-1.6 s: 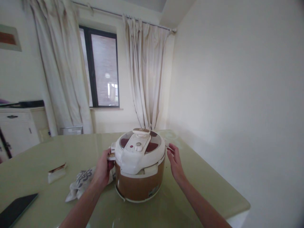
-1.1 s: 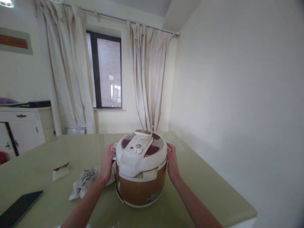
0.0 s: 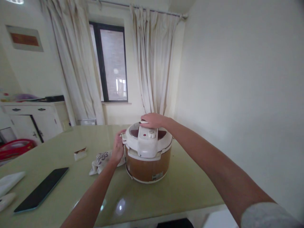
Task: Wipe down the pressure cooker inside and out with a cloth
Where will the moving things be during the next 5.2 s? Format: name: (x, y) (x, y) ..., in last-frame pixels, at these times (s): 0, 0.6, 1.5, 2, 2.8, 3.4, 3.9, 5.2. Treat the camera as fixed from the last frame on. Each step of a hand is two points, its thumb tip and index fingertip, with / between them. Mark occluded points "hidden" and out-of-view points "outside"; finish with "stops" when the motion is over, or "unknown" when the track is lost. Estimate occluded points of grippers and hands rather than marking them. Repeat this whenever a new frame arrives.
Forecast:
white and gray patterned cloth: (101, 162) (101, 162) (108, 141) (166, 122) (154, 134) (162, 135) (159, 146) (151, 132)
left hand: (120, 134)/(125, 131) (118, 134)/(123, 131) (111, 143)/(107, 140) (137, 122)/(138, 118) unknown
right hand: (140, 125)/(143, 123) (140, 126)/(142, 123) (157, 159)/(155, 143) (157, 121)/(161, 104) (152, 129)/(153, 121) (159, 128)/(162, 122) (159, 138)/(162, 127) (147, 126)/(151, 118)

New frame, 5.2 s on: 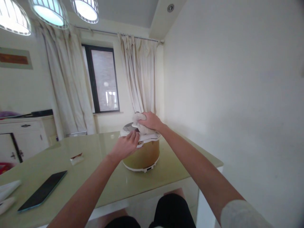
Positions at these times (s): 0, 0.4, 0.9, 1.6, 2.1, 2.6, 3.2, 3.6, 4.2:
white and gray patterned cloth: (142, 124) (146, 125) (136, 132) (140, 132) (142, 134) (141, 134) (144, 128) (137, 131) (158, 148)
left hand: (140, 145)/(139, 136) (149, 144)/(149, 139) (130, 130)/(132, 127) (126, 128)/(132, 127) (127, 129)/(134, 127) (127, 130)/(134, 129) (127, 129)/(134, 128) (124, 127)/(132, 125) (148, 141)/(149, 133)
right hand: (138, 121)/(141, 116) (143, 126)/(144, 118) (137, 132)/(132, 127) (140, 128)/(138, 128) (145, 135)/(141, 135) (143, 135)/(140, 134) (142, 125)/(141, 123) (136, 131)/(135, 129) (161, 149)/(162, 141)

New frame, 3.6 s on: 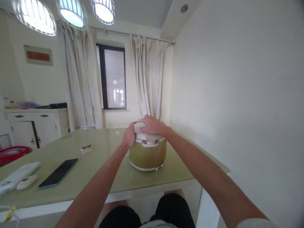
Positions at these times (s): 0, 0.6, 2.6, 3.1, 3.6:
gold and white pressure cooker: (148, 146) (147, 145) (140, 145) (139, 145) (140, 142)
white and gray patterned cloth: (144, 129) (163, 147) (153, 128) (161, 155) (138, 139)
left hand: (132, 124)/(139, 123) (154, 139)/(156, 132) (120, 149)/(119, 143) (120, 150)/(119, 143) (127, 156)/(121, 149)
right hand: (143, 129)/(142, 127) (166, 149)/(167, 141) (149, 124)/(149, 121) (162, 148)/(161, 142) (132, 150)/(132, 142)

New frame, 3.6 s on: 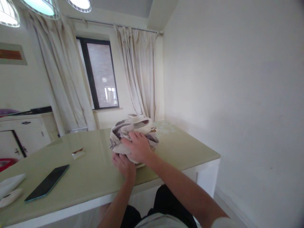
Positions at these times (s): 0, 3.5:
white and gray patterned cloth: (130, 138) (129, 154)
left hand: (121, 156)/(114, 150) (123, 150)/(123, 145)
right hand: (125, 150)/(124, 141) (132, 162)/(126, 157)

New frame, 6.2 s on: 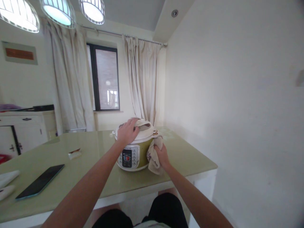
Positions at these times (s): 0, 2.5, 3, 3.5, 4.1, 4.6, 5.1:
white and gray patterned cloth: hidden (160, 155) (127, 142) (157, 148) (148, 142) (149, 129) (158, 130)

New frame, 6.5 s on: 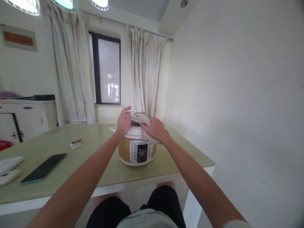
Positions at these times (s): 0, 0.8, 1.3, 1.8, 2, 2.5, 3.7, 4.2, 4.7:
white and gray patterned cloth: (147, 127) (158, 128) (142, 159) (132, 134) (129, 162) (136, 133) (127, 130) (140, 127) (159, 124)
left hand: (129, 112)/(131, 106) (119, 121)/(123, 119) stops
right hand: (140, 123)/(144, 121) (155, 129)/(159, 123) (141, 163)/(137, 165) (126, 142)/(127, 136) (116, 165)/(119, 165) (133, 140)/(132, 132) (119, 134)/(121, 131) (135, 125)/(137, 120) (149, 117)/(152, 117)

